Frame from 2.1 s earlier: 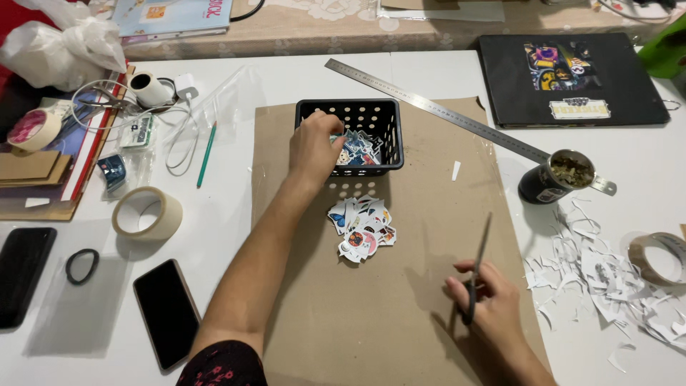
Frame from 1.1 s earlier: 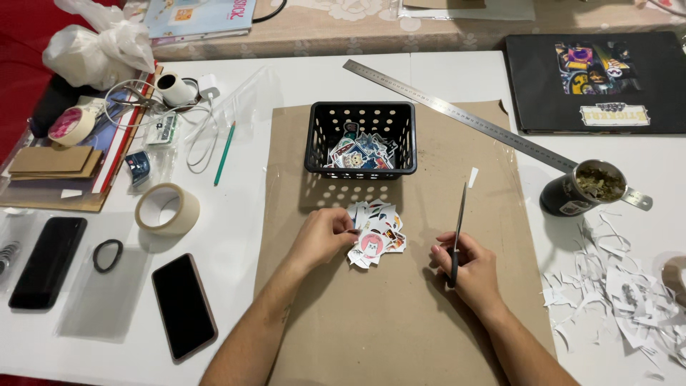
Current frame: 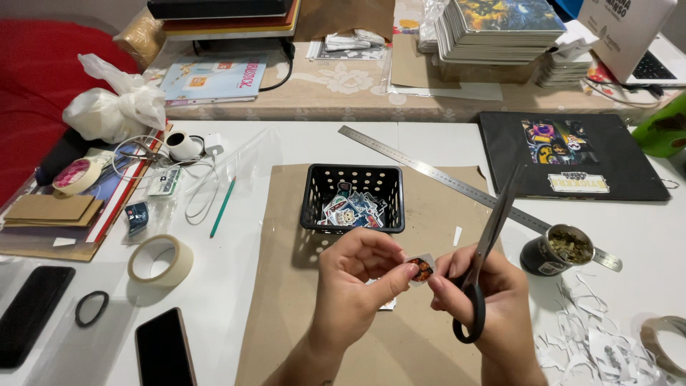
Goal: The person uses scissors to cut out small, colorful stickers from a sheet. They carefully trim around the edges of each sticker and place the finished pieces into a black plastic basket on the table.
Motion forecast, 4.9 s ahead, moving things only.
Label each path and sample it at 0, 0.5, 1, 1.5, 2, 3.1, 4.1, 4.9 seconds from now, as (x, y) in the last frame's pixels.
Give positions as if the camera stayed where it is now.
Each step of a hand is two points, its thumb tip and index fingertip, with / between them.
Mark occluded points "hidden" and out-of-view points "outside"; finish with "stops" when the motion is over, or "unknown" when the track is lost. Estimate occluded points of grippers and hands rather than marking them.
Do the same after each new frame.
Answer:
black-handled scissors: (479, 263) (489, 264) (426, 294) (413, 286) (417, 282) (417, 286) (412, 291) (406, 295)
round orange and black sticker: (420, 269) (421, 278) (396, 258) (402, 252) (405, 253) (401, 255) (391, 255) (381, 253)
left hand: (415, 268)/(400, 255) (432, 292)/(433, 269) (388, 256)/(388, 255) (392, 249)/(399, 250) (397, 252)/(401, 253) (394, 255)/(396, 254) (385, 251)/(386, 252) (376, 246)/(382, 243)
right hand: (433, 281)/(456, 280) (438, 275)/(465, 276) (392, 317)/(413, 311) (380, 303)/(397, 313) (385, 298)/(401, 305) (390, 306)/(405, 313) (393, 318)/(403, 325) (390, 322)/(400, 328)

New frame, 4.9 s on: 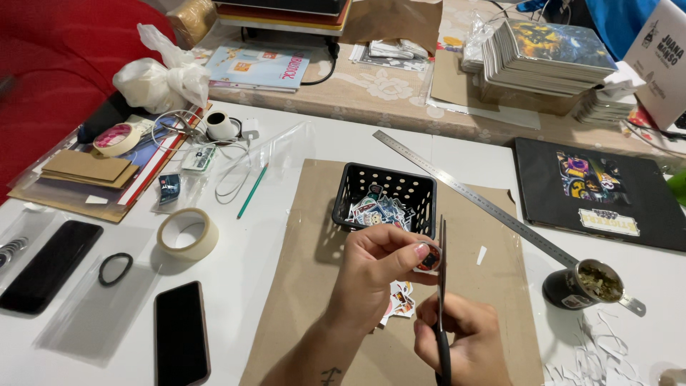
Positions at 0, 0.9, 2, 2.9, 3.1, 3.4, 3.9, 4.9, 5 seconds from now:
black-handled scissors: (441, 302) (446, 301) (451, 300) (437, 327) (437, 326) (451, 310) (459, 302) stops
round orange and black sticker: (428, 256) (435, 248) (436, 246) (405, 226) (407, 228) (438, 259) (449, 270) stops
left hand: (426, 248)/(430, 247) (437, 250)/(441, 251) (432, 251)/(434, 256) (400, 227)/(401, 231) (404, 228)/(404, 233) (438, 258)/(439, 259) (448, 269)/(441, 278) (446, 268)/(442, 270) (445, 267)/(441, 269)
right hand: (420, 327)/(432, 334) (422, 324)/(432, 332) (420, 310)/(432, 314) (409, 348)/(436, 355) (408, 348)/(436, 355) (421, 327)/(438, 336) (429, 317)/(445, 328) (433, 322)/(444, 327) (433, 322)/(445, 328)

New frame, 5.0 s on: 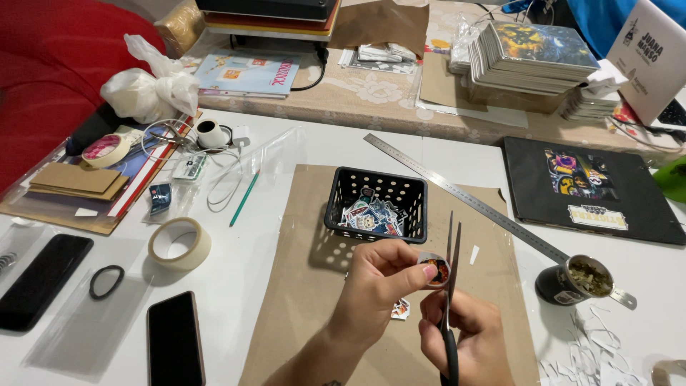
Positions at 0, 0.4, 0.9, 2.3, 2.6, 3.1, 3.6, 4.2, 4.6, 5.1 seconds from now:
left hand: (434, 269)/(431, 271) (432, 265)/(431, 265) (429, 261)/(433, 263) (430, 267)/(431, 263) (425, 259)/(430, 255) (448, 268)/(444, 291) (453, 271)/(447, 290) (443, 268)/(447, 260) (443, 273)/(446, 269) (444, 275)/(445, 278)

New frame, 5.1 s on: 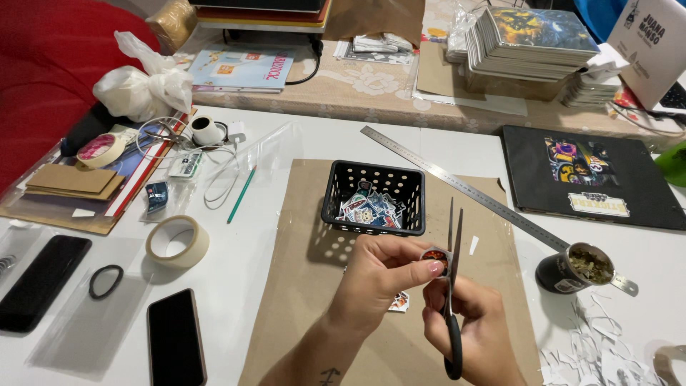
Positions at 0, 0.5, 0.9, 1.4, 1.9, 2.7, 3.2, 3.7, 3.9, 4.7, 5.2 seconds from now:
round orange and black sticker: (434, 262) (429, 265) (429, 261) (427, 259) (423, 255) (417, 251) (417, 250) (432, 255) (432, 254) (426, 252) (422, 251)
left hand: (440, 266)/(442, 269) (434, 272)/(436, 268) (433, 269)/(434, 261) (427, 264)/(429, 255) (422, 256)/(426, 247) (415, 249)/(416, 242) (415, 242)/(420, 239) (428, 247)/(434, 245) (429, 247)/(435, 245) (425, 243)/(430, 243) (420, 242)/(426, 239)
right hand: (430, 311)/(440, 317) (430, 318)/(437, 321) (431, 319)/(437, 321) (429, 320)/(435, 325) (427, 322)/(433, 327) (425, 326)/(432, 333) (414, 318)/(428, 325) (418, 309)/(430, 312) (420, 307)/(432, 310) (423, 312)/(430, 317) (423, 314)/(431, 321)

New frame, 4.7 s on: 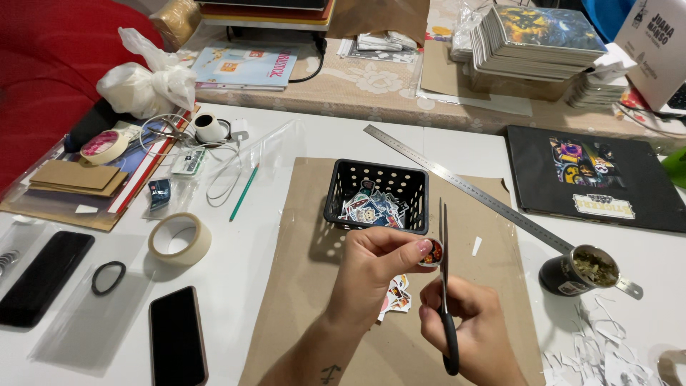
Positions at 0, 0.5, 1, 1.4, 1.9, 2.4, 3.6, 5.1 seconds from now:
black-handled scissors: (444, 285) (440, 287) (432, 291) (430, 292) (497, 264) (551, 285) outside (479, 357)
round orange and black sticker: (430, 252) (426, 251) (418, 252) (414, 249) (440, 255) (444, 259) (391, 201) (379, 213)
left hand: (428, 243)/(433, 243) (423, 242)/(429, 239) (418, 239)/(421, 237) (415, 237)/(419, 234) (435, 245)/(442, 247) (438, 246)/(445, 254) (389, 202)/(388, 200) (386, 180)/(386, 189)
right hand: (425, 312)/(432, 317) (425, 314)/(434, 321) (421, 321)/(428, 326) (421, 322)/(427, 327) (448, 272)/(468, 276) (472, 279)/(495, 289) outside (556, 285)/(602, 255)

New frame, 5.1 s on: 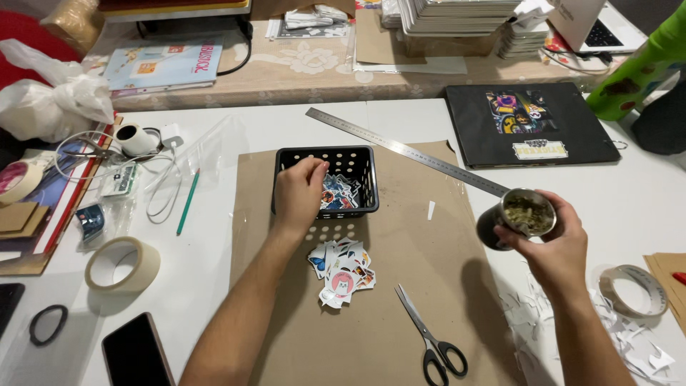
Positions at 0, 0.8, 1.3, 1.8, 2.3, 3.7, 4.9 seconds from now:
black mate cup with metal rim: (517, 220) (437, 359) (429, 370) (427, 371) (448, 347) (444, 335) (437, 364)
round pink sticker with white animal: (342, 285) (342, 285) (342, 285) (342, 285) (342, 285) (343, 282) (310, 272)
left hand: (325, 163)/(327, 173) (302, 262)/(305, 263) (298, 261)/(304, 266) (298, 260)/(304, 266) (299, 260)/(305, 267) (353, 309)/(344, 258) (310, 268)/(304, 249)
right hand: (497, 233)/(533, 197) (494, 384)/(460, 341) (472, 361)/(432, 364) (470, 369)/(428, 374) (487, 369)/(463, 317) (494, 363)/(469, 317) outside/(444, 370)

